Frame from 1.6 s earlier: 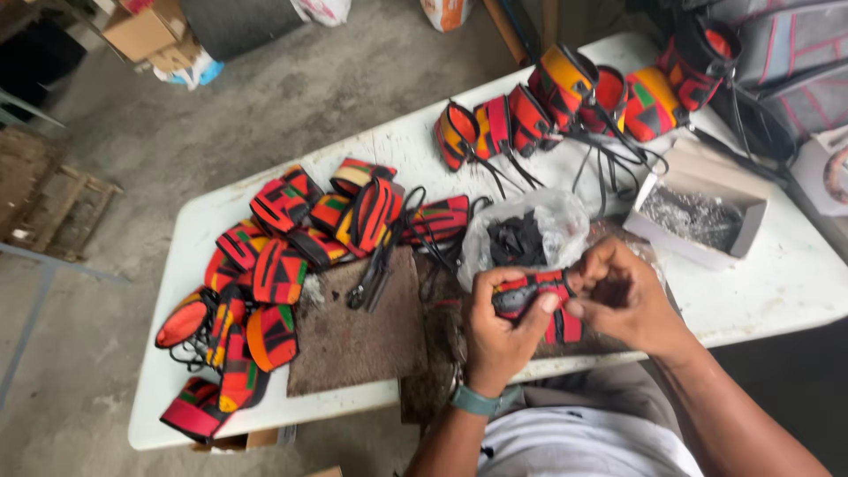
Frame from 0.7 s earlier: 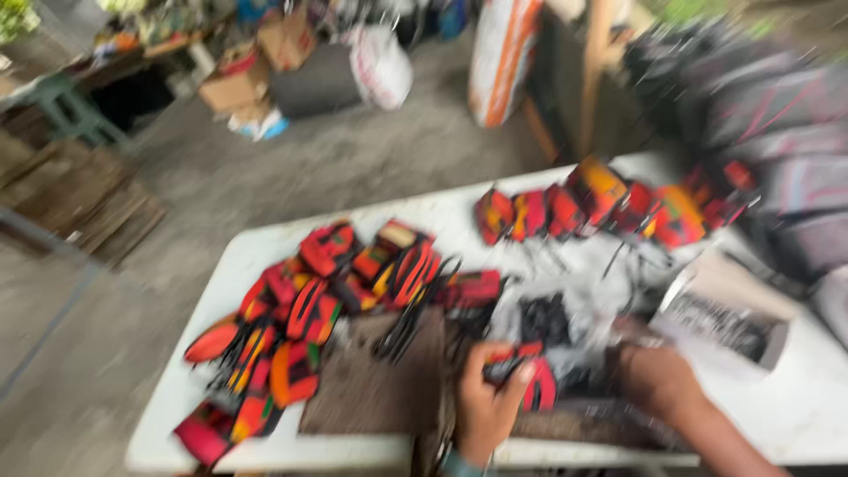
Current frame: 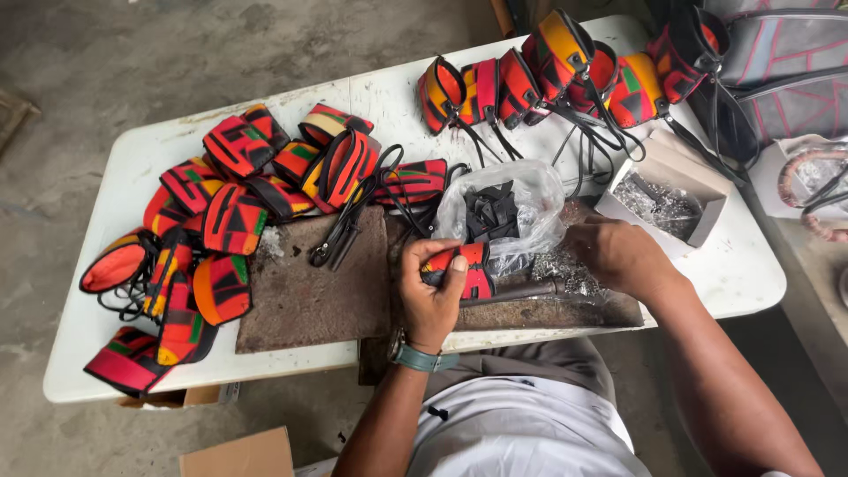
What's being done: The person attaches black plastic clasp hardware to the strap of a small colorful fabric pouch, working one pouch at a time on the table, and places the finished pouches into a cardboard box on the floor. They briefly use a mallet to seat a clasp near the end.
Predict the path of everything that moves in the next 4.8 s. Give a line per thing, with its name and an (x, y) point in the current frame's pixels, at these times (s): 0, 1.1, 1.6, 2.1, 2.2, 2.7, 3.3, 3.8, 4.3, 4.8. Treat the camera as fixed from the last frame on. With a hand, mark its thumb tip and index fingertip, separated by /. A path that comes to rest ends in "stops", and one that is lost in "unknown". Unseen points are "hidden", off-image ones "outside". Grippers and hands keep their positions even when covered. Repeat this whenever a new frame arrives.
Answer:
colorful patterned fabric pouch: (461, 272) (507, 281) (532, 287) (534, 295) (534, 296) (481, 282) (421, 252) (403, 243) (418, 242) (418, 242)
black wrist strap with metal ring: hidden hidden hidden hidden hidden hidden (365, 174) (345, 157) (509, 288) (510, 313)
left hand: (459, 261)/(443, 250) (495, 275)/(475, 253) (517, 278)/(496, 251) (521, 289)/(498, 263) (519, 286)/(494, 263) (488, 305)/(455, 268) (355, 181)/(353, 180) (340, 150)/(336, 156) (455, 247)/(476, 245) (536, 286)/(538, 258)
right hand: (574, 254)/(569, 248) (597, 261)/(601, 248) (540, 269)/(566, 257) (535, 276)/(563, 255) (546, 284)/(566, 258) (504, 303)/(518, 286) (473, 280)/(474, 250) (458, 275)/(467, 220) (548, 278)/(546, 272) (648, 219)/(653, 206)

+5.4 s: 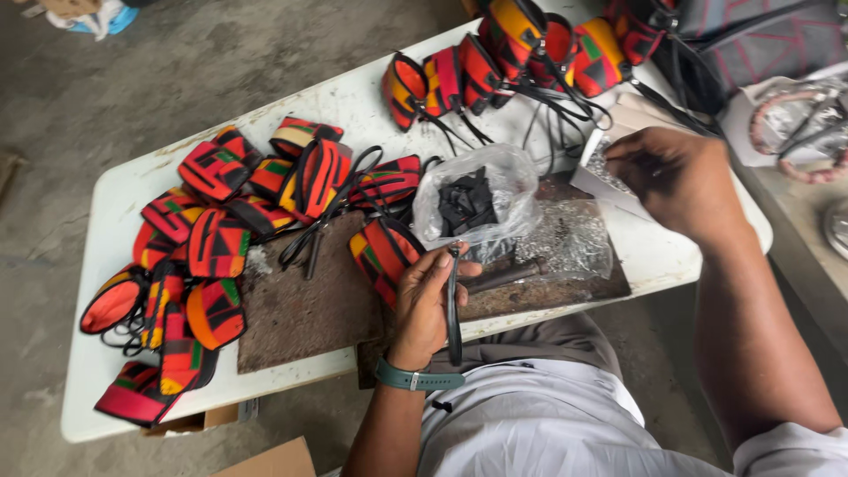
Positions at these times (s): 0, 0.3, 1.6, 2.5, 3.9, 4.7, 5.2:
black wrist strap with metal ring: (453, 307) (442, 301) (427, 303) (491, 269) (474, 285) (482, 324) (473, 346)
small black leather tab: hidden hidden hidden (491, 212) (482, 247) (499, 293) (497, 308)
left hand: (443, 260)/(457, 247) (432, 277)/(427, 263) (417, 274)/(410, 265) (483, 231)/(478, 224) (464, 247)/(460, 235) (490, 306)/(487, 283) (488, 324)/(490, 298)
right hand: (615, 167)/(616, 155) (493, 193)/(490, 182) (463, 213)/(446, 223) (494, 213)/(493, 188) (497, 266)/(494, 245) (508, 308)/(516, 300) (508, 321)/(520, 315)

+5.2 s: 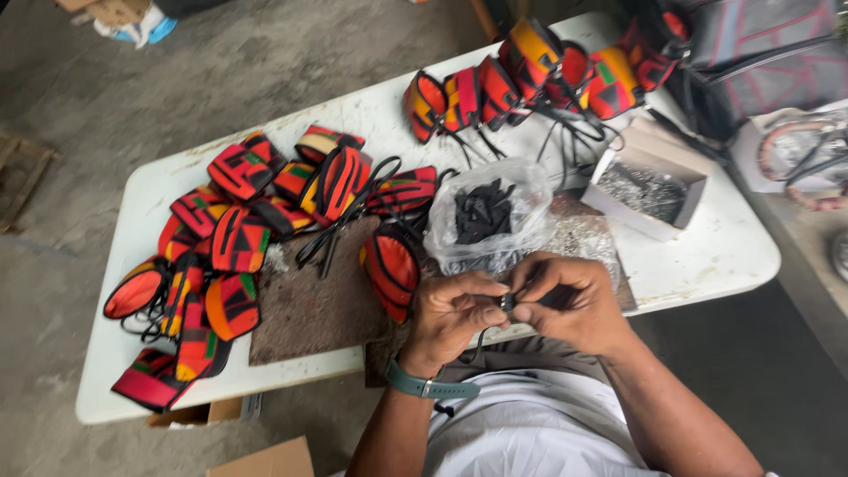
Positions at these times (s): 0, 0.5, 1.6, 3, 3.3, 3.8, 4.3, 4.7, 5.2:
colorful patterned fabric pouch: (391, 270) (391, 270) (391, 270) (391, 270) (391, 270) (391, 270) (391, 270) (391, 270) (380, 244)
black wrist strap with metal ring: (484, 337) (490, 285) (478, 319) (471, 313) (469, 315) (468, 320) (464, 331) (487, 296) (516, 338)
small black leather tab: (507, 302) (496, 276) (491, 281) (479, 275) (475, 275) (467, 277) (461, 289) (482, 288) (505, 263)
left hand: (498, 316)/(501, 293) (492, 290)/(490, 271) (483, 293)/(483, 269) (478, 292)/(468, 270) (469, 292)/(460, 270) (472, 297)/(467, 274) (473, 303)/(469, 283) (487, 293)/(475, 278) (415, 276)/(396, 287)
right hand: (517, 314)/(528, 309) (507, 286)/(511, 282) (508, 291)/(514, 277) (495, 289)/(509, 279) (489, 293)/(499, 274) (489, 290)/(495, 275) (483, 300)/(485, 293) (491, 310)/(481, 273) (507, 260)/(507, 247)

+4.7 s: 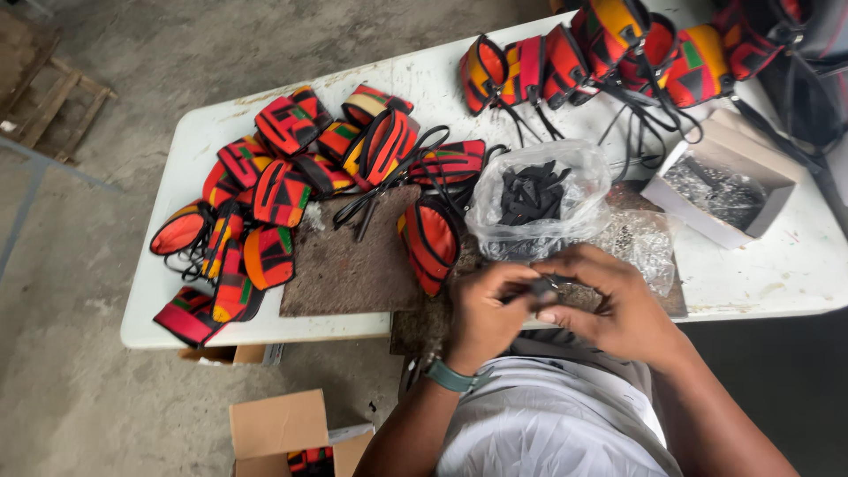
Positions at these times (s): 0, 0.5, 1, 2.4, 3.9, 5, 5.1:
colorful patterned fabric pouch: (429, 242) (430, 226) (475, 238) (488, 243) (494, 219) (503, 199) (501, 194)
black wrist strap with metal ring: (546, 298) (566, 343) (537, 339) (515, 342) (523, 310) (511, 314) (509, 302)
small black leather tab: (541, 289) (564, 264) (546, 249) (494, 272) (496, 228) (503, 235) (503, 232)
left hand: (544, 294)/(532, 276) (468, 265)/(445, 273) (462, 238)/(457, 264) (483, 259)/(494, 243) (485, 214)/(491, 216) (501, 229)/(507, 220) (505, 227)/(506, 221)
right hand: (550, 314)/(544, 273) (567, 261)/(568, 247) (558, 252)/(554, 250) (529, 261)/(540, 236) (691, 166)/(707, 179) (594, 204)/(595, 196) (571, 222)/(572, 218)

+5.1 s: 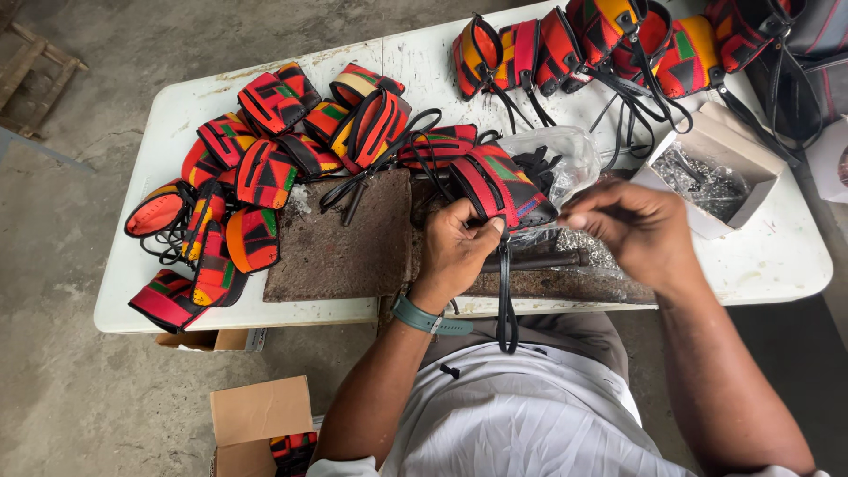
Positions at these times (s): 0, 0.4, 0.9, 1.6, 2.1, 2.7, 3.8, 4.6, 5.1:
colorful patterned fabric pouch: (502, 188) (510, 187) (504, 194) (498, 235) (510, 256) (509, 236) (503, 226) (503, 220) (503, 211)
black wrist strap with metal ring: (506, 297) (526, 305) (560, 300) (596, 354) (483, 372) (481, 206) (487, 167) (484, 158) (481, 145)
small black leather tab: (502, 227) (525, 233) (538, 240) (550, 278) (496, 260) (507, 218) (488, 216) (484, 205) (484, 184)
left hand: (504, 221)/(505, 215) (519, 232)/(521, 223) (533, 239)/(531, 230) (545, 278)/(539, 278) (492, 250)/(506, 242) (497, 242)/(498, 235) (486, 237)/(485, 230) (486, 220)/(489, 212) (481, 198)/(481, 197)
right hand: (572, 218)/(572, 214) (537, 248)/(546, 230) (549, 245)/(586, 220) (548, 268)/(545, 220) (510, 325)/(516, 242) (519, 200)/(517, 223) (500, 229)/(506, 198) (699, 176)/(704, 185) (693, 167)/(700, 181)

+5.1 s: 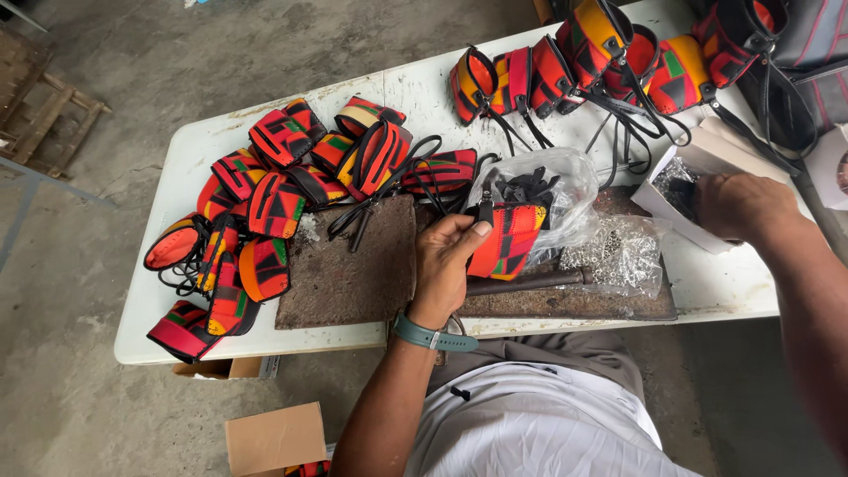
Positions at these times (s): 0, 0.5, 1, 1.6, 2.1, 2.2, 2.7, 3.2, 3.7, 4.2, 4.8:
colorful patterned fabric pouch: (505, 240) (497, 242) (507, 245) (521, 250) (532, 241) (535, 236) (546, 231) (516, 262) (546, 318) (468, 380) (415, 371)
black wrist strap with metal ring: (480, 176) (480, 177) (485, 182) (498, 187) (505, 180) (506, 178) (506, 180) (500, 203) (535, 253) (507, 343) (441, 318)
small black leather tab: (485, 213) (475, 211) (487, 217) (499, 227) (511, 219) (513, 217) (538, 223) (547, 263) (533, 282) (476, 342) (426, 341)
left hand: (482, 228)/(483, 226) (475, 222)/(472, 223) (490, 231)/(484, 234) (502, 239)/(496, 242) (511, 234)/(510, 232) (515, 233)/(514, 230) (537, 241)/(537, 235) (541, 285)/(539, 276) (515, 294)/(527, 285) (467, 319)/(469, 316) (360, 238)/(358, 229)
right hand: (696, 186)/(705, 199) (701, 207)/(700, 209) (688, 212)/(694, 198) (711, 201)/(707, 186) (688, 204)/(685, 188) (664, 209)/(658, 196) (552, 244)/(573, 219) (560, 276)/(581, 217) (587, 331)/(571, 270) (505, 417)/(498, 392) (455, 384)/(443, 375)

